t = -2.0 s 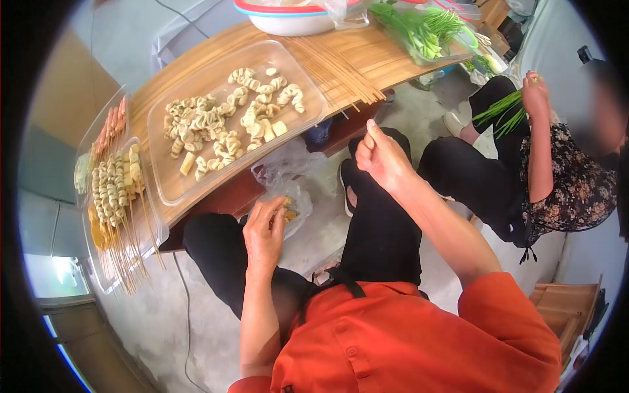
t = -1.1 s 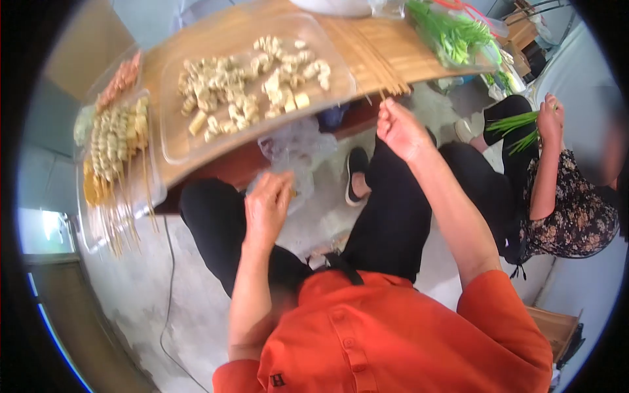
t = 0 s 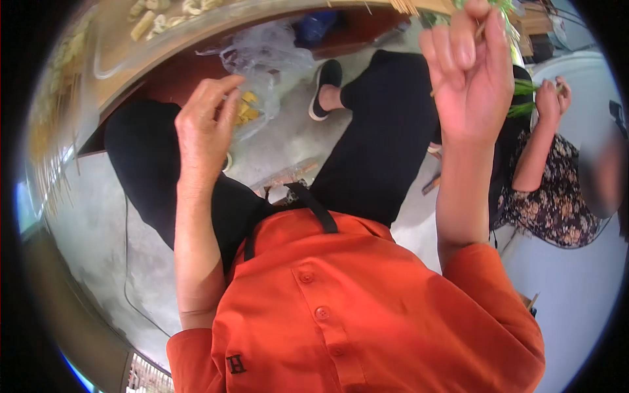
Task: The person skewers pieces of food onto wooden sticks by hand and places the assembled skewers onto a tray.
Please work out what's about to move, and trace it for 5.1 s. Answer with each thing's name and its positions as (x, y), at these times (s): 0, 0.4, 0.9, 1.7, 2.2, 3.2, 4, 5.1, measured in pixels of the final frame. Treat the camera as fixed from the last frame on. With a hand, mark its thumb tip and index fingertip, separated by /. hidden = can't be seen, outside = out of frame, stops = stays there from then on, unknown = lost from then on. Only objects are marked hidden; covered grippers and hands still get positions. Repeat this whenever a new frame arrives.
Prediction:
wooden skewer: (481, 29) (497, 148) (478, 276) (417, 156) hidden hidden hidden (364, 123)
left hand: (235, 94)/(240, 81) (253, 136)/(256, 118) (342, 332)/(357, 326) unknown
right hand: (502, 17)/(470, 2) (486, 167)/(461, 182) (465, 309)/(428, 316) (414, 231)/(384, 230) unknown

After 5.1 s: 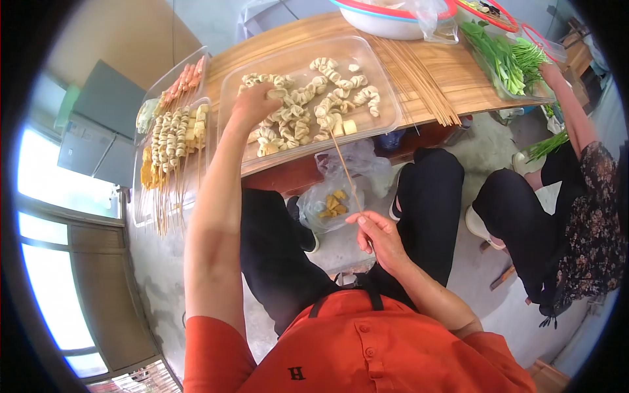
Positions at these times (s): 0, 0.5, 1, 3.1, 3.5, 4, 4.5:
wooden skewer: (348, 175) (347, 175) (346, 174) hidden (359, 169) (357, 169) (374, 155)
pale spiral gluten piece: (332, 76) (332, 76) (332, 76) (332, 76) (340, 67) (301, 61) (284, 136)
left hand: (277, 102)/(272, 92) (263, 93)/(262, 82) (270, 99)/(265, 93) (311, 87)/(314, 78) (331, 83)/(339, 75) (296, 60)/(297, 58) (270, 126)/(290, 113)

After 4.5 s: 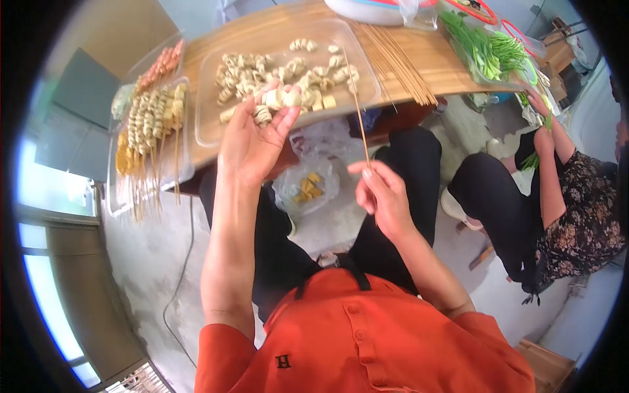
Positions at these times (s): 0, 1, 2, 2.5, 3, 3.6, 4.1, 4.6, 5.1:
wooden skewer: (361, 126) (331, 127) (333, 192) (330, 190) (331, 191) (332, 190) (333, 191) stops
pale spiral gluten piece: (280, 98) (293, 172) (270, 159) hidden hidden (267, 161) (279, 167) (281, 171) (287, 174)
left hand: (254, 96)/(275, 84) (296, 173)/(296, 152) (269, 158)/(271, 142) unknown
right hand: (366, 172)/(351, 171) (324, 172)/(319, 164) (383, 232)/(368, 210) (379, 229)/(365, 209) (379, 229)/(367, 209) (381, 231)/(366, 208) (372, 224)/(360, 201) stops

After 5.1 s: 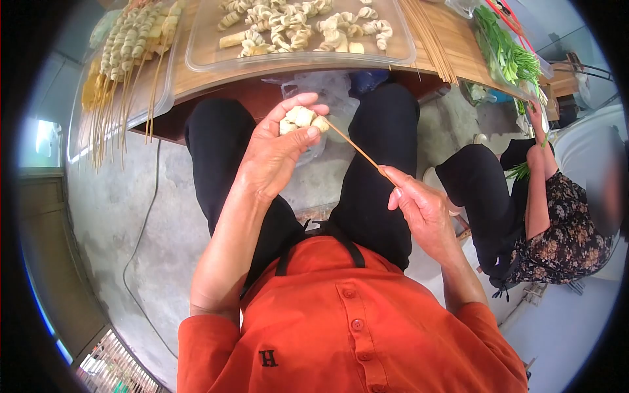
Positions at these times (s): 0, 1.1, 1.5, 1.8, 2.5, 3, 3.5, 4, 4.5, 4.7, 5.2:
wooden skewer: (360, 151) (339, 87) (358, 132) (368, 133) (375, 136) (373, 137) (377, 144) (390, 148) (387, 144) (389, 142) (393, 143)
pale spiral gluten piece: (303, 120) (315, 131) (287, 113) (297, 108) (311, 109) (314, 111) (322, 118) (334, 127) (338, 124) (340, 120) (350, 127)
left hand: (316, 129)/(312, 97) (323, 133)/(323, 110) (295, 118)/(293, 96) (306, 110)/(302, 88) (322, 113)/(318, 91) (326, 115)/(325, 94) (325, 116)/(332, 102) (342, 125)/(347, 115) (347, 123)/(353, 115) (346, 116)/(354, 106) (360, 123)/(365, 116)
right hand: (399, 195)/(387, 168) (341, 136)/(343, 133) (406, 164)/(391, 137) (418, 164)/(400, 138) (420, 167)/(405, 141) (416, 164)/(401, 141) (421, 166)/(405, 146) (428, 167)/(413, 146) (423, 162)/(407, 141) (425, 162)/(410, 140) (429, 159)/(414, 140)

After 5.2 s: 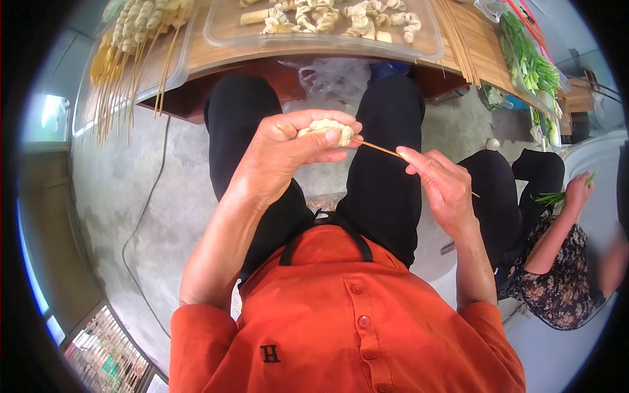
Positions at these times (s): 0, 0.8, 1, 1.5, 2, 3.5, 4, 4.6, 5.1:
wooden skewer: (383, 149) (386, 146) (386, 145) (388, 139) (389, 144) (399, 149) (397, 154) (397, 143) (390, 144)
pale spiral gluten piece: (329, 132) (339, 125) (341, 124) (340, 114) (341, 119) (356, 133) (360, 145) (367, 113) (361, 111)
right hand: (422, 171)/(405, 149) (419, 166)/(401, 143) (417, 165)/(400, 142) (418, 164)/(406, 142) (422, 167)/(406, 145) (435, 169)/(419, 148) (427, 168)/(413, 149) (420, 170)/(410, 149) (415, 173)/(404, 150)

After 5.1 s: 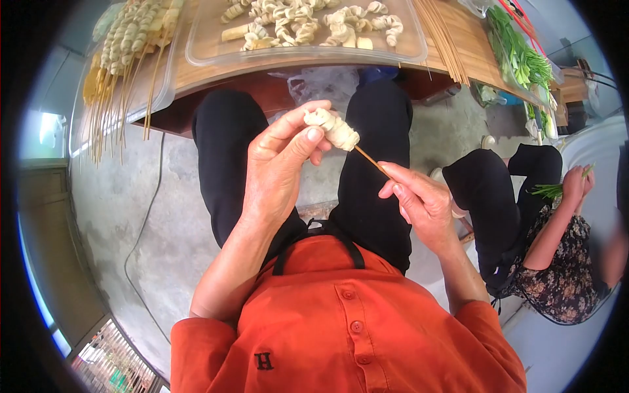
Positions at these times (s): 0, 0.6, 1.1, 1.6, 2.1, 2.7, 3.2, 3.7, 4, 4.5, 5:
wooden skewer: (370, 159) (346, 163) (329, 166) (309, 170) (319, 151) (319, 152) (318, 153) (320, 159) (321, 159) (326, 161) (351, 137)
pale spiral gluten piece: (332, 129) (311, 125) (293, 122) (282, 126) (291, 105) (287, 107) (284, 106) (289, 110) (290, 110) (303, 116) (334, 81)
left hand: (316, 127)/(324, 105) (275, 108)/(310, 85) (252, 103)/(293, 82) (251, 101)/(283, 85) (263, 76)/(293, 69) (260, 78)/(289, 71) (255, 79)/(284, 72) (260, 84)/(292, 77) (260, 86)/(291, 79) (273, 89)/(305, 86) (323, 82)/(336, 66)
right hand: (397, 188)/(384, 165) (372, 197)/(359, 173) (350, 201)/(337, 172) (335, 208)/(324, 173) (343, 196)/(332, 161) (347, 197)/(331, 164) (349, 198)/(333, 168) (348, 198)/(332, 169) (347, 199)/(333, 168) (342, 195)/(329, 162) (364, 169)/(349, 145)

